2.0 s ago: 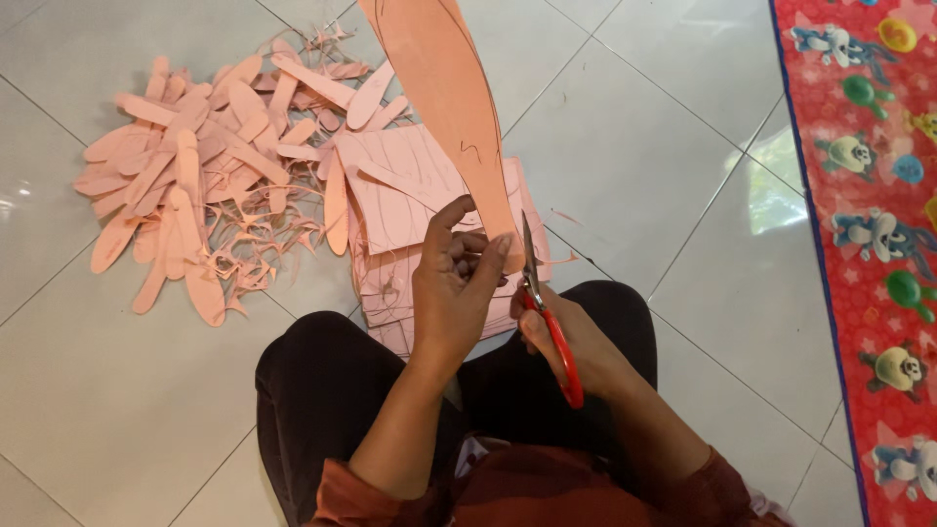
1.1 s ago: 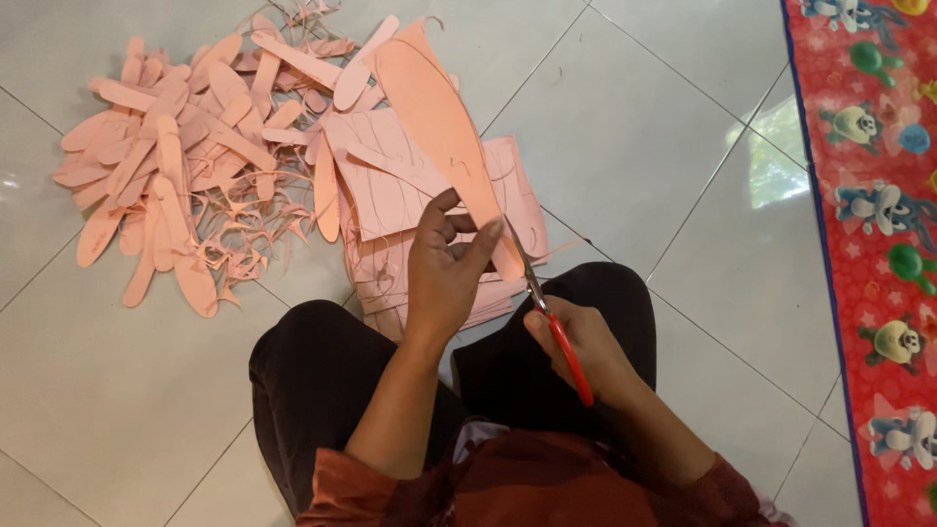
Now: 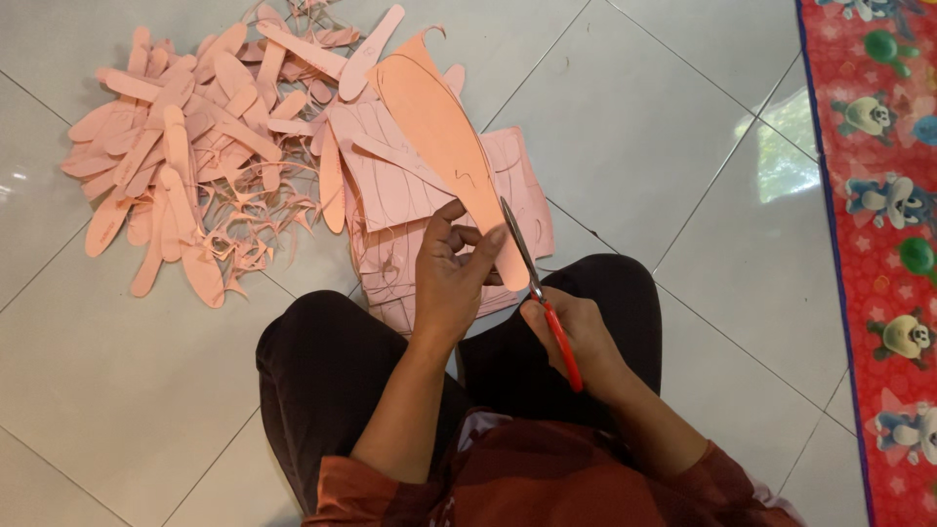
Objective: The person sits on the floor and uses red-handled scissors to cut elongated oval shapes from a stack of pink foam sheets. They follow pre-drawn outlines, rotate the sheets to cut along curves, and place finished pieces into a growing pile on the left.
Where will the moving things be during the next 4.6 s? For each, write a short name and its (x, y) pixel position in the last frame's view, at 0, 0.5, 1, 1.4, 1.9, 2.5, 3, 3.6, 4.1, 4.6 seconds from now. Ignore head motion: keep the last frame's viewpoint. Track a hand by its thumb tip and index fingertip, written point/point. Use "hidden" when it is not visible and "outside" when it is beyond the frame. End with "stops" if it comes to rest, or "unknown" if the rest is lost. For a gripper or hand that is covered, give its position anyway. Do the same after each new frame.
pink foam oval piece: (458, 165) (466, 179) (468, 179) (465, 184) (482, 202) (474, 201) (474, 216) (505, 235) (494, 239) (515, 263)
left hand: (499, 232)/(479, 204) (501, 235)/(481, 204) (502, 235)/(481, 205) (491, 224)/(476, 198) (507, 235)/(495, 211) (500, 232)/(484, 202) (482, 225)/(468, 203) (513, 236)/(500, 209) (497, 226)/(479, 198) (510, 238)/(501, 212)
right hand: (524, 300)/(540, 327) (528, 309)/(535, 333) (530, 305)/(530, 329) (525, 307)/(534, 333) (526, 314)/(509, 269) (521, 310)/(520, 296) (518, 315)/(531, 320) (533, 316)/(522, 281) (531, 317)/(527, 319) (523, 301)/(517, 276)

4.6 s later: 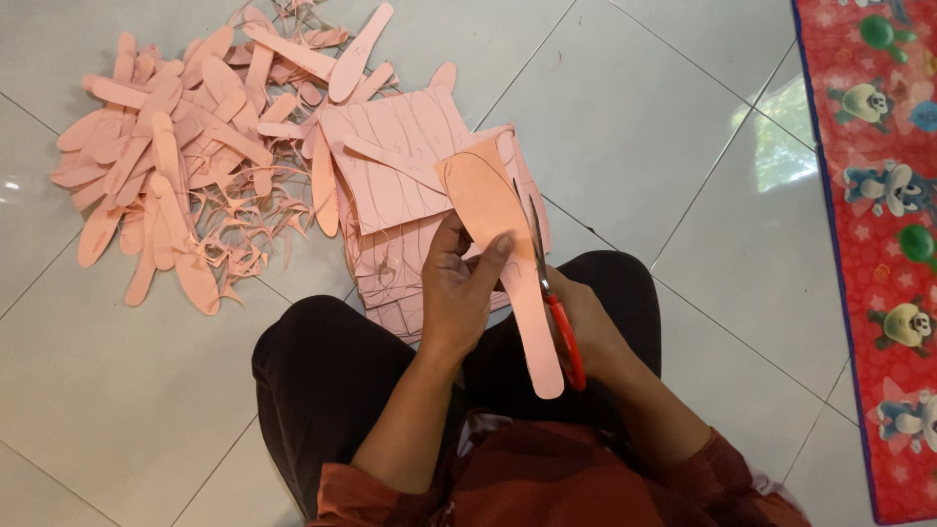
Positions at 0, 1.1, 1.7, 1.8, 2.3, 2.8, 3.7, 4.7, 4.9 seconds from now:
pink foam oval piece: (511, 263) (519, 241) (505, 257) (502, 263) (501, 294) (494, 298) (482, 302) (487, 324) (482, 325)
left hand: (505, 238)/(495, 212) (559, 391)/(557, 350) (465, 322)/(450, 294) (471, 235)/(420, 200) (501, 246)/(486, 219) (492, 245)/(480, 218) (471, 234)/(459, 210) (485, 245)/(481, 216) (485, 246)/(483, 221)
right hand: (520, 301)/(513, 276) (544, 288)/(546, 302) (533, 305)/(527, 316) (532, 308)/(524, 320) (517, 305)/(502, 280) (512, 302)/(501, 293) (516, 303)/(532, 333) (520, 295)/(534, 324) (522, 300)/(529, 320)

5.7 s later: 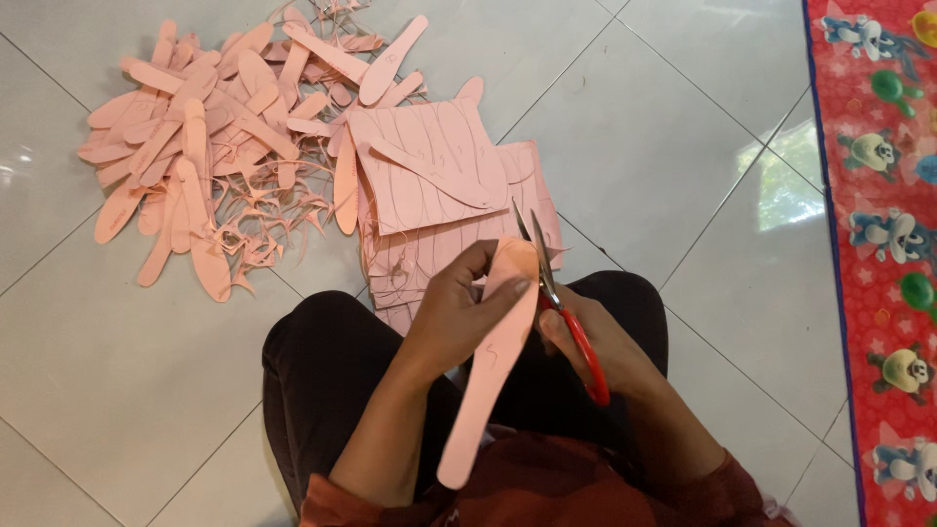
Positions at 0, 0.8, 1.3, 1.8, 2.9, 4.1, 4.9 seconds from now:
pink foam oval piece: (493, 351) (464, 355) (434, 282) (435, 287) (408, 248) (405, 218) (429, 187)
left hand: (523, 284)/(522, 259) (505, 300)/(512, 274) (498, 246)/(510, 257) (503, 253)/(518, 253) (508, 250)/(507, 246) (503, 253)/(503, 249) (513, 250)/(484, 227)
right hand: (540, 310)/(536, 324) (556, 326)/(568, 351) (531, 291)/(519, 319) (539, 284)/(518, 307) (530, 312)/(512, 300) (535, 318)/(542, 344) (537, 318)/(540, 339)

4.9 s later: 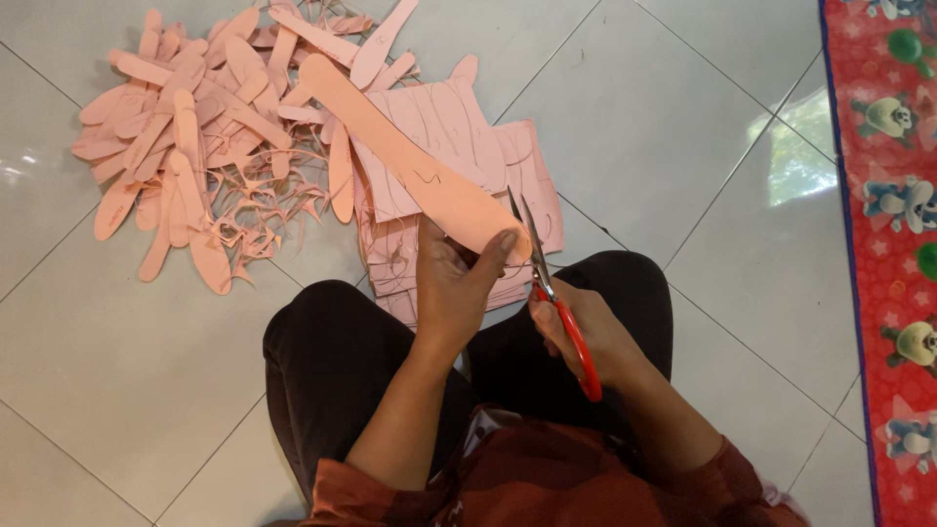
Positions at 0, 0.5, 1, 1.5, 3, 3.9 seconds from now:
red-handled scissors: (548, 294) (547, 291) (546, 293) (551, 244) (690, 177) (521, 298)
pink foam oval piece: (422, 171) (439, 163) (432, 156) (422, 160) (337, 165) (337, 165)
pink foam sheet with drawn outlines: (425, 149) (425, 149) (425, 149) (425, 149) (531, 67) (363, 73)
pink foam oval piece: (426, 156) (426, 156) (426, 156) (426, 156) (361, 200) (332, 212)
left hand: (510, 233)/(481, 210) (513, 241)/(487, 217) (502, 235)/(477, 202) (478, 221)/(457, 195) (417, 175)/(394, 169) (389, 190)/(351, 167)
right hand: (536, 301)/(541, 322) (536, 306)/(527, 296) (532, 299)/(550, 325) (533, 242)/(541, 282) (624, 161)/(648, 177) (506, 320)/(501, 298)

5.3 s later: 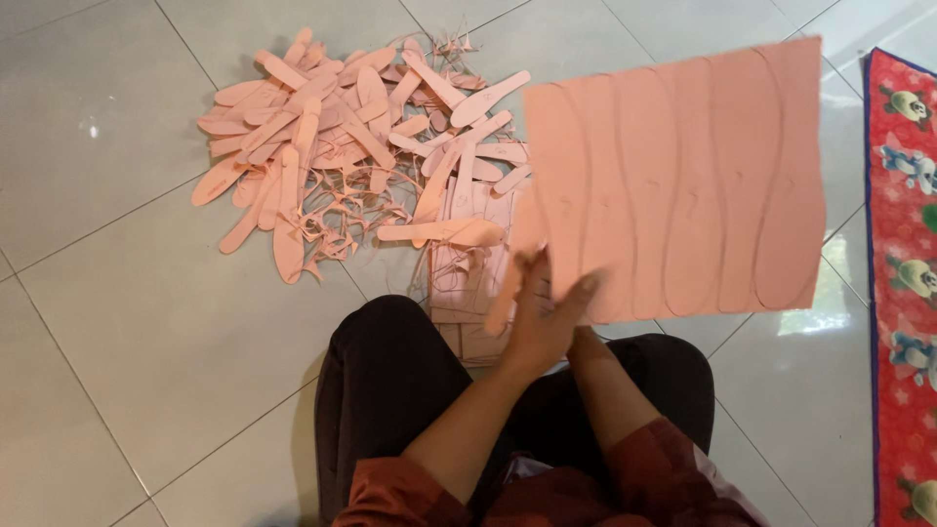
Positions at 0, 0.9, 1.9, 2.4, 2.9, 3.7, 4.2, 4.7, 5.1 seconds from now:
red-handled scissors: hidden (556, 350) (568, 353) (581, 352) (583, 352) (597, 351) (597, 350) (594, 355) (595, 344)
pink foam sheet with drawn outlines: (676, 183) (553, 139) (593, 167) (618, 177) (620, 179) (635, 195) (630, 196) (587, 197) (604, 203)
left hand: (588, 279)/(565, 241) (515, 247)/(497, 219) (536, 265)/(520, 234) (549, 274)/(537, 242) (550, 274)/(538, 244) (552, 277)/(546, 248) (548, 274)/(539, 245) (527, 261)/(524, 238) (531, 267)/(528, 242)
right hand: (504, 255)/(517, 252) (553, 373)/(529, 343) (559, 362)/(551, 382) (586, 355)/(553, 378) (580, 359)/(565, 390) (605, 357)/(577, 392) (598, 352)/(591, 397) (607, 361)/(564, 385) (608, 348)/(564, 376)

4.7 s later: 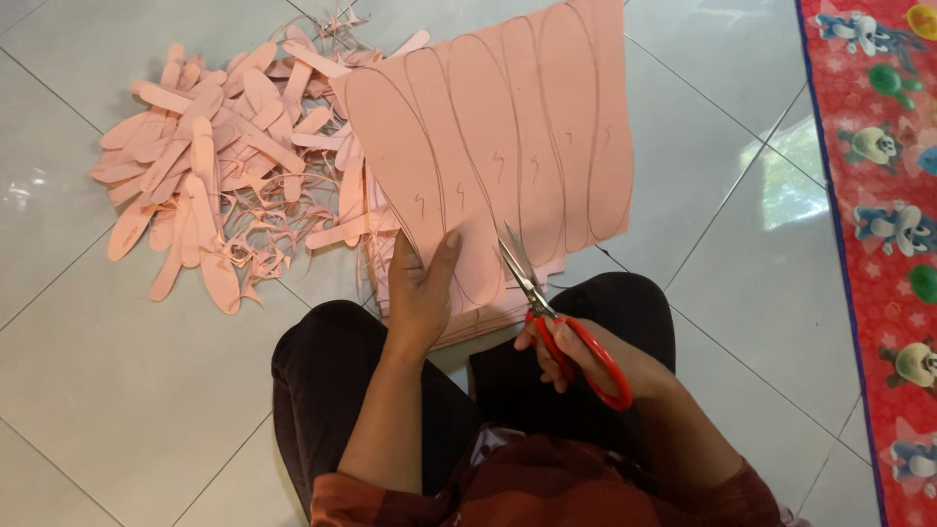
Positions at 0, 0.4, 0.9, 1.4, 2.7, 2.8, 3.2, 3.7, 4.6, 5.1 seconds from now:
pink foam sheet with drawn outlines: (495, 158) (511, 161) (532, 171) (539, 170) (556, 206) (556, 204) (561, 202) (571, 207) (546, 210) (570, 218)
left hand: (455, 238)/(449, 214) (458, 243)/(453, 217) (474, 247)/(472, 222) (476, 247)/(475, 220) (486, 253)/(488, 228) (486, 254)/(490, 232) (490, 253)/(493, 233) (496, 255)/(496, 232) (472, 244)/(473, 222) (495, 254)/(500, 238)
right hand: (555, 318)/(525, 348) (550, 306)/(520, 341) (558, 303)/(530, 343) (553, 309)/(549, 350) (569, 312)/(561, 353) (570, 308)/(556, 348) (567, 315)/(551, 346) (569, 323)/(560, 352) (545, 325)/(554, 359) (546, 316)/(525, 298)

